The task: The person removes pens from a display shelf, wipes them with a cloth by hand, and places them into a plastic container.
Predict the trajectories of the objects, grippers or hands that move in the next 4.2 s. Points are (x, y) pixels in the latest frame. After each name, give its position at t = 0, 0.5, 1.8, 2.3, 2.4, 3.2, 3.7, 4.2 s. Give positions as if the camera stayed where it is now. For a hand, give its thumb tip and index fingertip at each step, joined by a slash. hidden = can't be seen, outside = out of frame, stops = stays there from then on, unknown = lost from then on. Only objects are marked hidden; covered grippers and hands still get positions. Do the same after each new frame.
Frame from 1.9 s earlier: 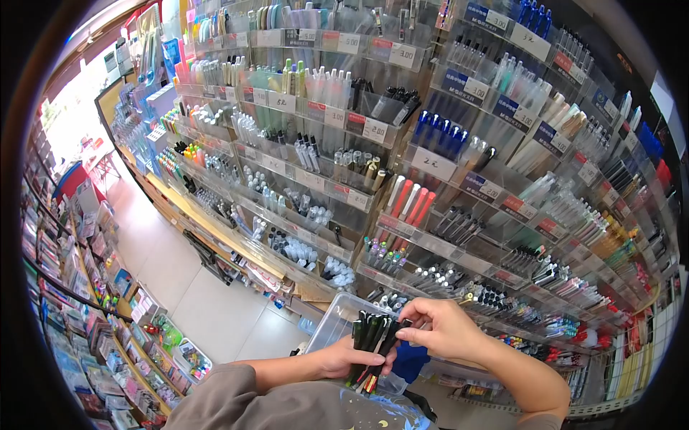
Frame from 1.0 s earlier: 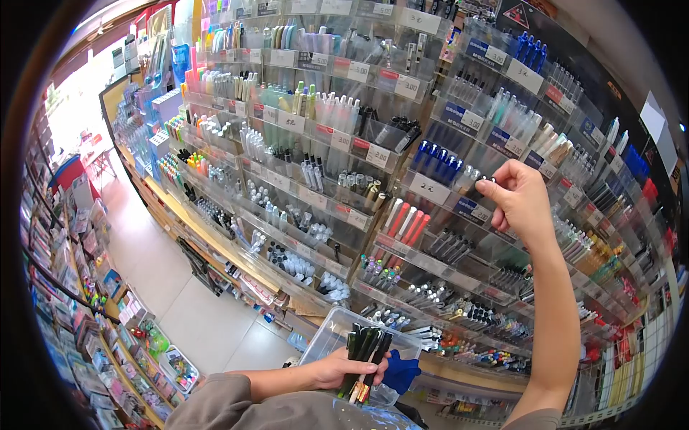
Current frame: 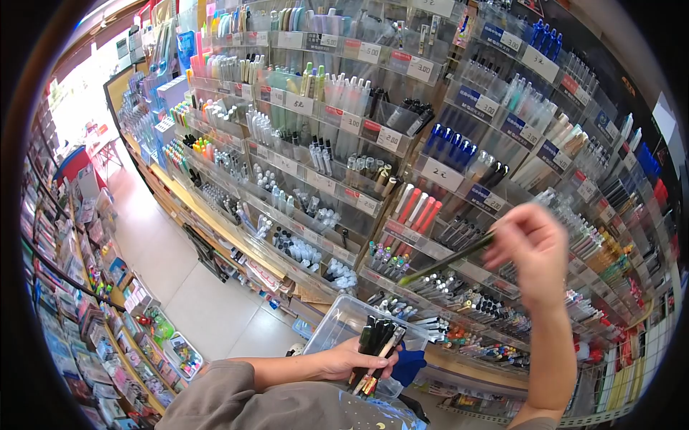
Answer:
dark green pen: (447, 259) (531, 169) (504, 181) stops
dark green pen: hidden hidden hidden hidden hidden hidden (389, 346) (409, 323)
left hand: (386, 363)/(399, 350) (386, 360)/(400, 350) (381, 357)/(402, 344) (378, 359)/(402, 350) (378, 365)/(403, 354) (384, 377)/(399, 362) (384, 379)/(393, 368) (386, 378)/(394, 368)
right hand: (499, 226)/(501, 226) (559, 151)/(560, 146) (515, 169)/(519, 162) (397, 314)/(384, 307) (393, 322)/(379, 317) (400, 336)/(387, 331) (402, 337)/(393, 330) (420, 307)/(412, 299)

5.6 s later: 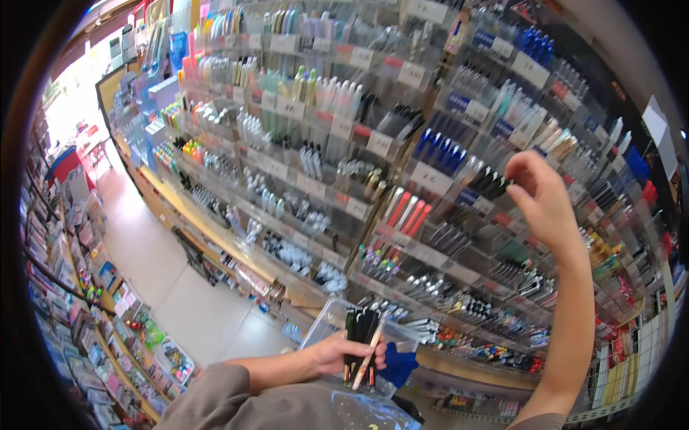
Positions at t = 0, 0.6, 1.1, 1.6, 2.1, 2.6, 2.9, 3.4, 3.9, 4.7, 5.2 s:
bunch of black pens: (363, 342) (372, 355) (374, 358) (399, 332) (489, 256) (535, 131) (509, 131) (502, 165) (492, 159) (494, 169) (493, 170)
left hand: (371, 352)/(384, 342) (377, 383)/(391, 374) (378, 378)/(388, 361) (386, 376)/(393, 364) (385, 366)/(407, 350) (377, 365)/(392, 358) (380, 366)/(395, 359) (389, 334)/(399, 321) (481, 142)/(490, 122) (493, 147)/(490, 136) (485, 180)/(500, 160)
right hand: (516, 186)/(518, 173) (362, 368)/(350, 343) (361, 367)/(367, 350) (399, 324)/(403, 314) (498, 239)/(500, 237) (542, 94)/(555, 94) (497, 114)/(516, 106) (490, 159)/(498, 150) (506, 152)/(517, 150) (523, 159)/(525, 149) (518, 227)/(522, 220)

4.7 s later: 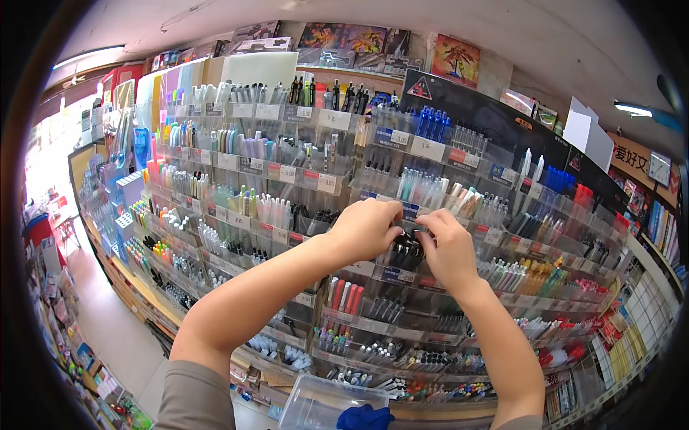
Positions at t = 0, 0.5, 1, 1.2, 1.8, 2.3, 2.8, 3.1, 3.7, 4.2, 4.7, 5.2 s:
blue cloth: (364, 418) (364, 418) (361, 416) (369, 407) (367, 374) (383, 324) (430, 309) (487, 319) (520, 332) (520, 331) (522, 337) (484, 329)
left hand: (397, 230)/(394, 221) (393, 259)/(403, 240) (349, 409)/(355, 400) (348, 414)/(353, 401) (360, 426)/(368, 396) (377, 357)/(388, 339) (417, 314)/(433, 308) (473, 336)/(480, 324) (510, 352)/(513, 339) (510, 346)/(516, 337) (511, 361)/(513, 337) (477, 359)/(482, 336)
right hand: (423, 232)/(423, 224) (424, 289)/(421, 284) (367, 413)/(373, 407) (378, 392)/(380, 392) (401, 339)/(383, 345) (325, 300)/(341, 254) (375, 262)/(394, 225) (449, 277)/(461, 240) (495, 286)/(512, 253) (512, 255)/(545, 243) (489, 257)/(519, 233) (465, 258)/(494, 231)

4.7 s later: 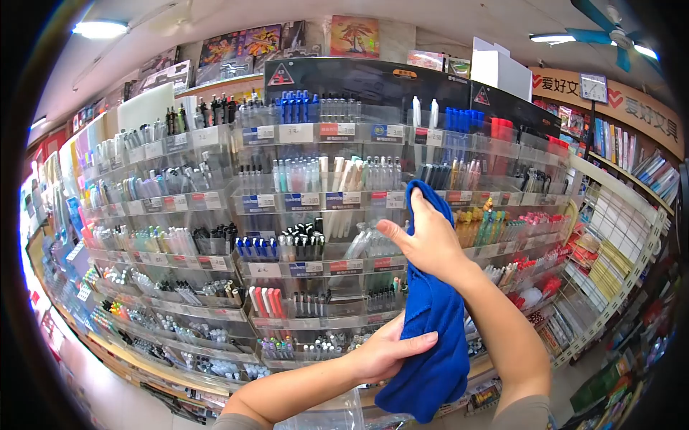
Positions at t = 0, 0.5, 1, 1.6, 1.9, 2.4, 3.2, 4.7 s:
blue cloth: (433, 310) (395, 306) (347, 313) (313, 296) (340, 371) (329, 399) (332, 400) (376, 404)
clear plastic container: (325, 413) (325, 413) (325, 413) (325, 413) (325, 413) (325, 413) (293, 408) (339, 411)
left hand: (437, 336)/(443, 303) (398, 340)/(408, 310) (348, 347)/(360, 313) (316, 414)/(330, 378) (309, 427)/(321, 413) (284, 396)/(281, 392) (268, 393)/(260, 387) (319, 399)/(311, 394)
right hand: (381, 225)/(420, 189) (362, 232)/(388, 195) (297, 236)/(319, 197) (338, 265)/(343, 232) (360, 331)/(337, 333) (327, 390)/(322, 390) (335, 384)/(317, 394) (379, 392)/(362, 396)

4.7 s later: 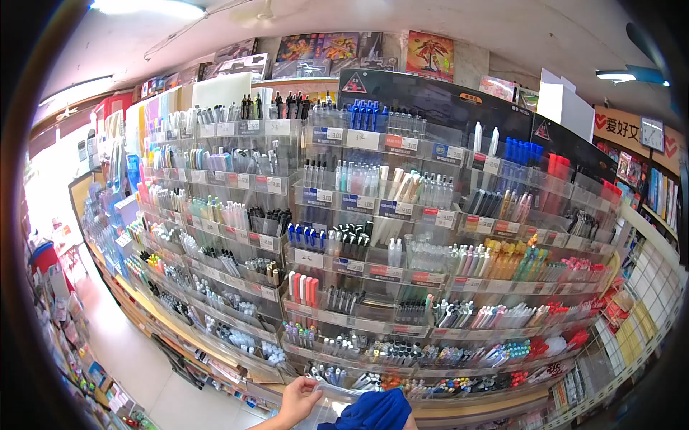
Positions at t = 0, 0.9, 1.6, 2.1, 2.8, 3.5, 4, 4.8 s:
blue cloth: (374, 412) (387, 398) (389, 400) (387, 404) (388, 409) (390, 410) (382, 409) (383, 413)
clear plastic container: (336, 408) (338, 396) (343, 404) (347, 417) stops
left hand: (322, 392)/(316, 386) (328, 390)/(325, 385) (331, 385)/(324, 383) (418, 215)/(420, 206) (457, 190)/(454, 183) (437, 195)/(454, 184) (423, 179)/(424, 175) (434, 183)/(428, 178)
right hand: (380, 401)/(363, 400) (385, 391)/(374, 384) (389, 397)/(388, 386) (389, 394)/(387, 386) (396, 391)/(380, 393) (395, 394)/(381, 396) (392, 394)/(388, 390) (393, 394)/(378, 398)

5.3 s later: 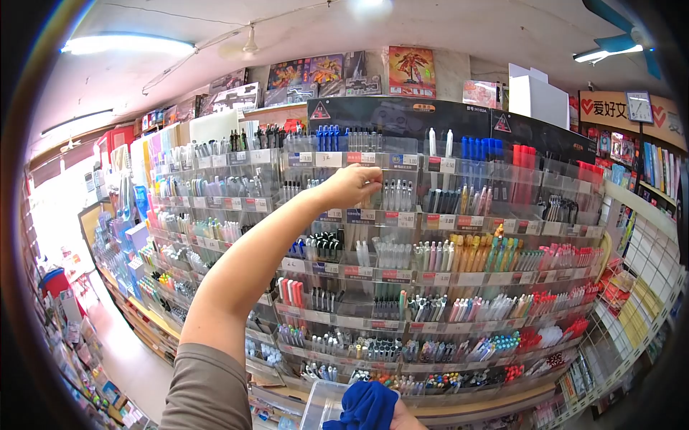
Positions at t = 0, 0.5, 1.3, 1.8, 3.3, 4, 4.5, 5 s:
blue cloth: hidden hidden (368, 401) (366, 405) (395, 410) (362, 404) (360, 412) (366, 417)
bunch of white pens: (366, 200) (366, 202) (361, 186) (355, 179) (328, 393) (346, 412) (358, 381) (341, 384)
left hand: (379, 187)/(376, 184) (378, 188)/(374, 187) (382, 150)/(367, 150) (339, 113)/(325, 131) (310, 349)/(309, 361) (353, 371)/(349, 375) (332, 354)/(332, 340) (348, 388)/(356, 387)

